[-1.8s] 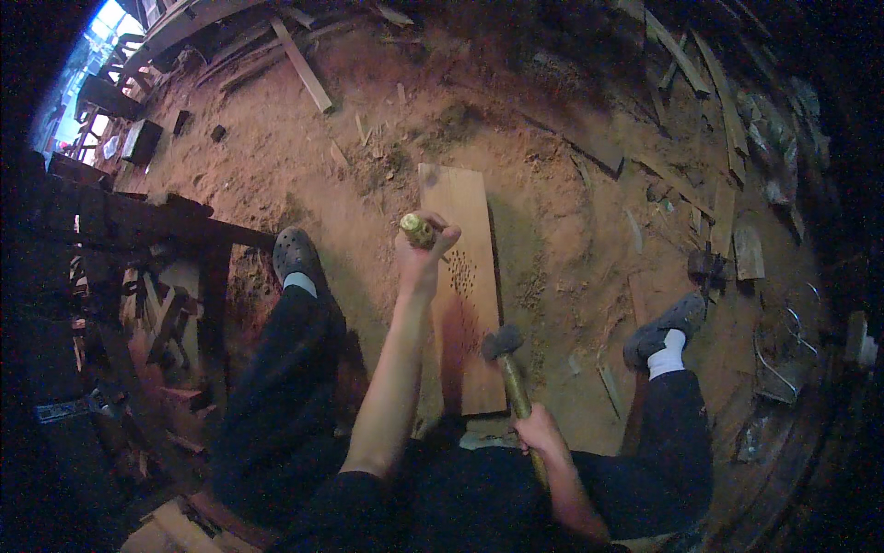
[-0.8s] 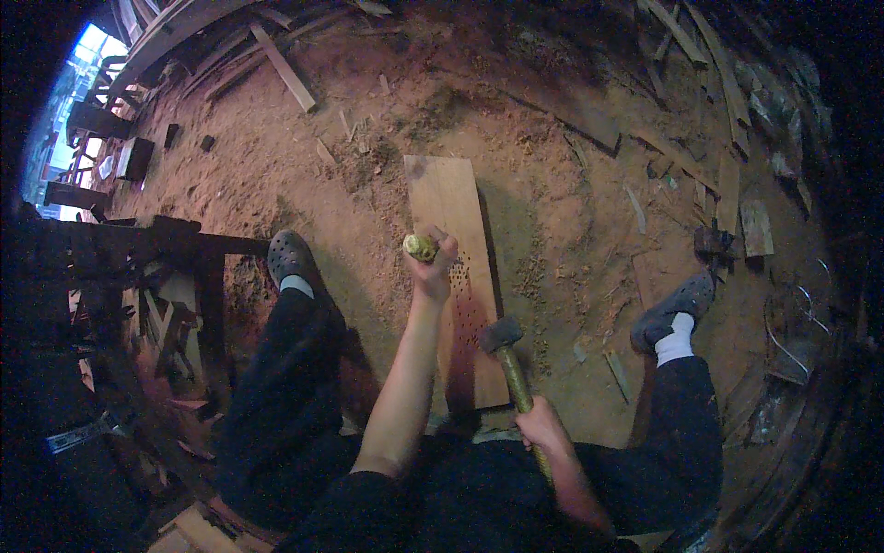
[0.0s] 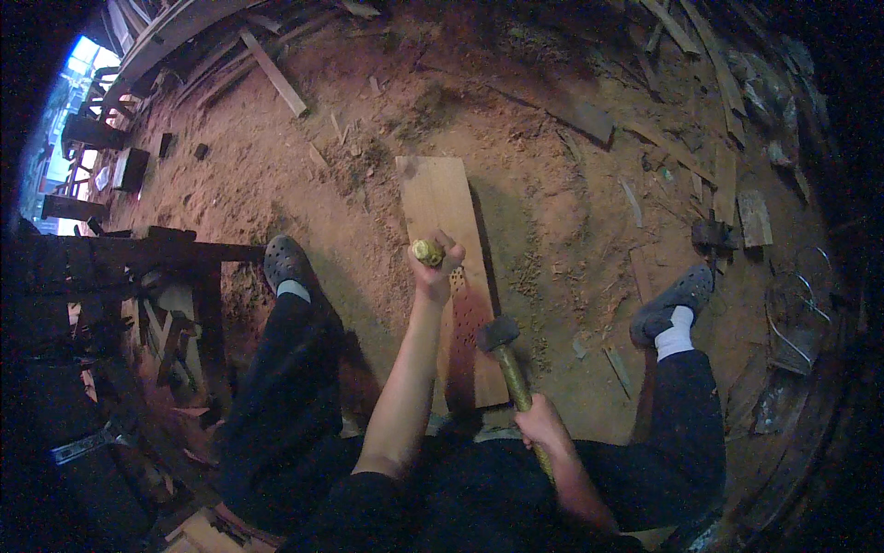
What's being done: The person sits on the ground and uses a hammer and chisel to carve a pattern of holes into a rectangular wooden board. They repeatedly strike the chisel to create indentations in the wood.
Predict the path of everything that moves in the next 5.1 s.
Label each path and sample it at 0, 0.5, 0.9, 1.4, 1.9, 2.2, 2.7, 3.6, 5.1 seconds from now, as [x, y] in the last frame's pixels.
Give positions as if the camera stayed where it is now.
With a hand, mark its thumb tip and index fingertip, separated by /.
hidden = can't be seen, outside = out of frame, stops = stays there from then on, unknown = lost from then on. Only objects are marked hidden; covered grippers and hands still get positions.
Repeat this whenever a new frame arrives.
chisel with yellow handle: [427, 253] [428, 252] [454, 252] [466, 261] [480, 263] [476, 271] [494, 275] [493, 278] [520, 300]
hammer with wooden handle: [511, 368] [510, 368] [515, 365] [565, 324] [625, 327] [522, 320] [582, 327] [617, 394] [514, 380]
left hand: [459, 248]/[447, 258] [462, 249]/[447, 258] [488, 256]/[463, 260] [502, 261]/[474, 268] [505, 263]/[484, 263] [508, 257]/[497, 254] [517, 287]/[503, 275] [509, 277]/[493, 277] [542, 295]/[524, 278]
right hand: [512, 416]/[519, 409] [521, 415]/[520, 410] [523, 414]/[526, 410] [546, 391]/[555, 383] [556, 388]/[579, 364] [539, 374]/[547, 364] [559, 384]/[565, 371] [543, 409]/[554, 393] [492, 418]/[498, 412]

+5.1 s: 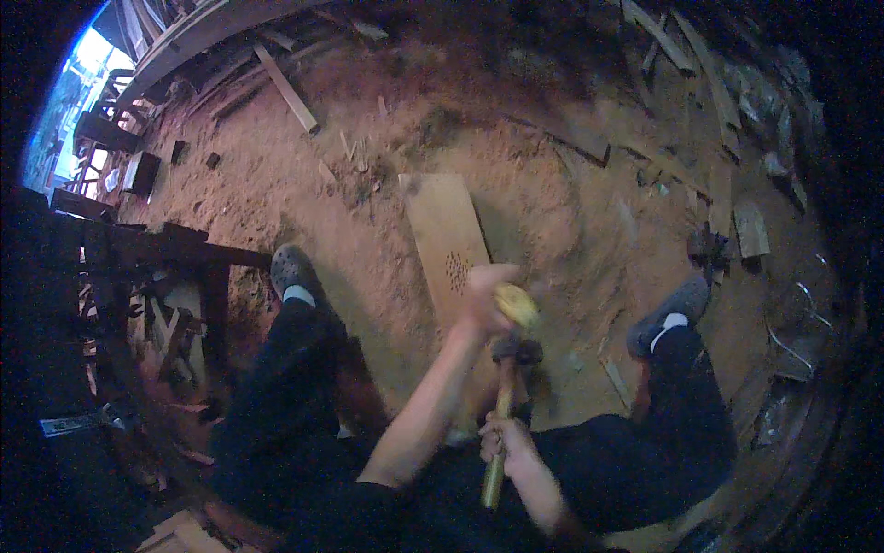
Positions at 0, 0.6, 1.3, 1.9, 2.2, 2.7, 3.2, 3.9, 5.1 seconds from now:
chisel with yellow handle: [512, 303] [424, 266] [434, 288] [440, 280] [444, 282] [440, 280] [446, 281] [439, 276] [433, 275]
left hand: [533, 298]/[516, 282] [466, 265]/[443, 270] [474, 284]/[449, 292] [477, 277]/[454, 285] [480, 280]/[454, 287] [479, 278]/[453, 286] [481, 279]/[454, 284] [479, 277]/[450, 284] [470, 277]/[449, 276]

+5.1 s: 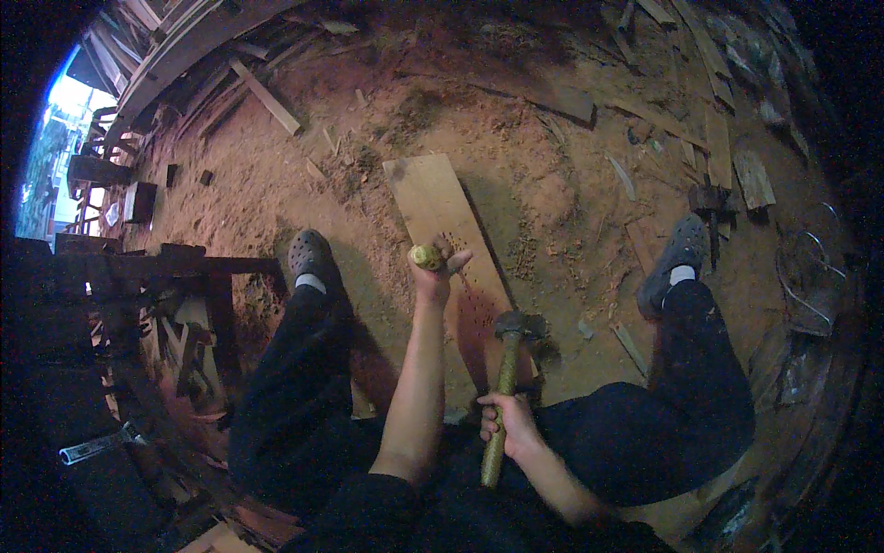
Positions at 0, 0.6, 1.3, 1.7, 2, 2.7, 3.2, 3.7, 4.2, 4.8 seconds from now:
chisel with yellow handle: [427, 257] [439, 260] [455, 263] [465, 264] [478, 264] [490, 266] [473, 262] [475, 266] [476, 266] [464, 261]
hammer with wooden handle: [510, 362] [510, 363] [514, 363] [563, 321] [554, 311] [545, 307] [664, 359] [612, 313] [549, 322] [512, 297]
left hand: [465, 255]/[443, 256] [462, 253]/[452, 252] [486, 260]/[464, 265] [497, 264]/[472, 269] [498, 266]/[484, 262] [501, 272]/[494, 260] [499, 264]/[481, 267] [494, 265]/[478, 269] [498, 261]/[479, 267] [485, 255]/[476, 253]
right hand: [485, 396]/[490, 404] [486, 399]/[491, 404] [492, 405]/[504, 395] [536, 391]/[553, 371] [546, 376]/[564, 356] [536, 368]/[556, 348] [549, 379]/[578, 360] [529, 372]/[551, 346] [530, 368]/[552, 346] [514, 366]/[534, 345]

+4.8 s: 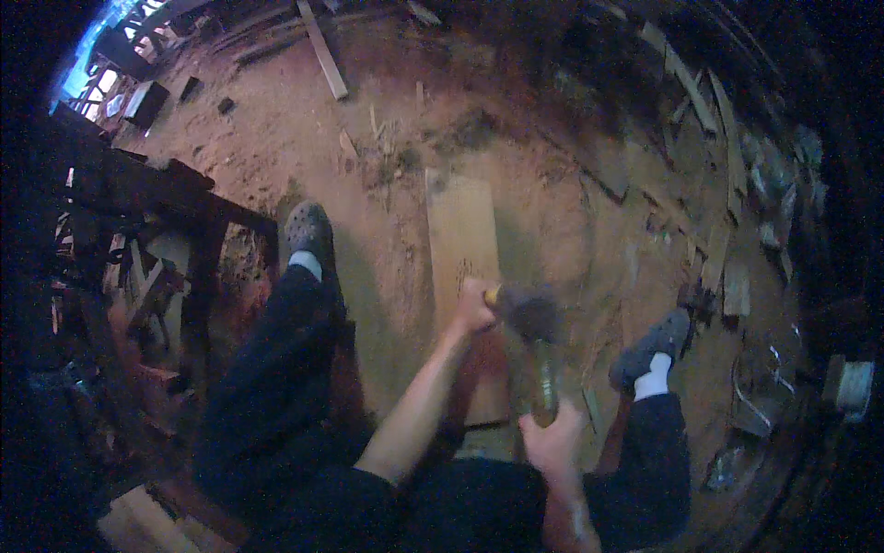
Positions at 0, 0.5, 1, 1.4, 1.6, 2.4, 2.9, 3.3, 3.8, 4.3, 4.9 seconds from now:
chisel with yellow handle: [492, 297] [501, 309] [497, 310] [486, 309] [493, 309] [489, 304] [495, 307] [497, 231] [495, 302] [570, 419] [530, 370]
hammer with wooden handle: [540, 348] [584, 354] [574, 379] [546, 361] [582, 394] [526, 370] [521, 400] [516, 402] [510, 398] [507, 420] [516, 412]
left hand: [514, 299]/[504, 294] [518, 310]/[499, 308] [522, 312]/[502, 310] [500, 302]/[492, 300] [510, 306]/[499, 306] [513, 305]/[496, 305] [524, 306]/[502, 309] [517, 249]/[503, 246] [518, 301]/[506, 301] [571, 422]/[579, 402] [551, 368]/[533, 362]
right hand: [526, 410]/[546, 396] [540, 417]/[559, 400] [539, 432]/[559, 417] [528, 418]/[550, 402] [526, 418]/[544, 406] [520, 433]/[533, 417] [506, 449]/[513, 442] [507, 448]/[510, 439] [499, 439]/[506, 431] [495, 440]/[504, 428] [502, 442]/[508, 437]

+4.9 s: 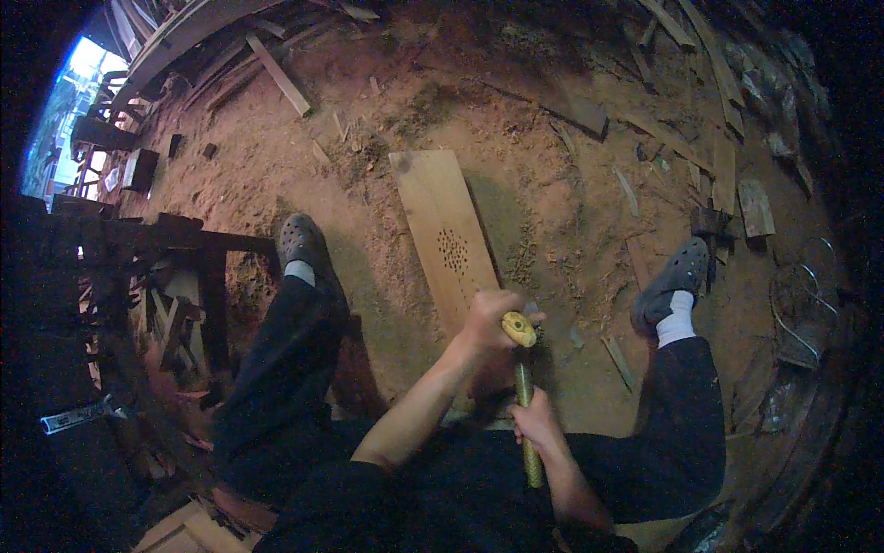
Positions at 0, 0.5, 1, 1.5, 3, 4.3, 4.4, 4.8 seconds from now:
chisel with yellow handle: [515, 326] [503, 320] [499, 319] [499, 318] [491, 284] [485, 286] stops
hammer with wooden handle: [524, 373] [523, 368] [523, 366] [523, 367] [686, 423] [585, 349] [658, 362] [592, 350]
left hand: [537, 320]/[516, 317] [521, 315]/[497, 312] [517, 301]/[496, 307] [518, 300]/[495, 307] [507, 276]/[492, 277] [499, 274]/[488, 277] stops
right hand: [512, 407]/[519, 401] [513, 410]/[521, 402] [512, 410]/[519, 404] [513, 410]/[519, 404] [559, 413]/[586, 395] [552, 400]/[572, 378] [551, 407]/[574, 382] [543, 405]/[559, 386]

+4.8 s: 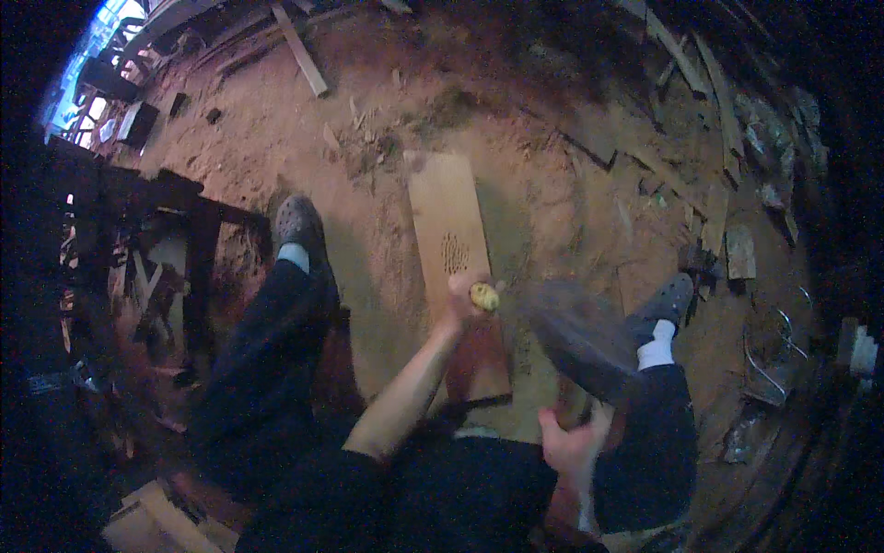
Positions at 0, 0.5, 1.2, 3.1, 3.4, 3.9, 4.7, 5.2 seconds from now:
chisel with yellow handle: [483, 296] [483, 302] [481, 299] [497, 285] [482, 212] [489, 332] [397, 224] [434, 264]
hammer with wooden handle: [587, 371] [632, 379] [516, 342] [508, 388] [505, 376] stops
left hand: [498, 291]/[487, 295] [502, 290]/[489, 295] [506, 291]/[492, 294] [507, 284]/[503, 276] [493, 230]/[491, 228] [504, 328]/[500, 320] [438, 217]/[421, 220] [465, 261]/[454, 262]
right hand: [536, 418]/[552, 402] [548, 417]/[563, 407] [519, 411]/[531, 403] [500, 437]/[506, 430] [499, 425]/[502, 416] stops

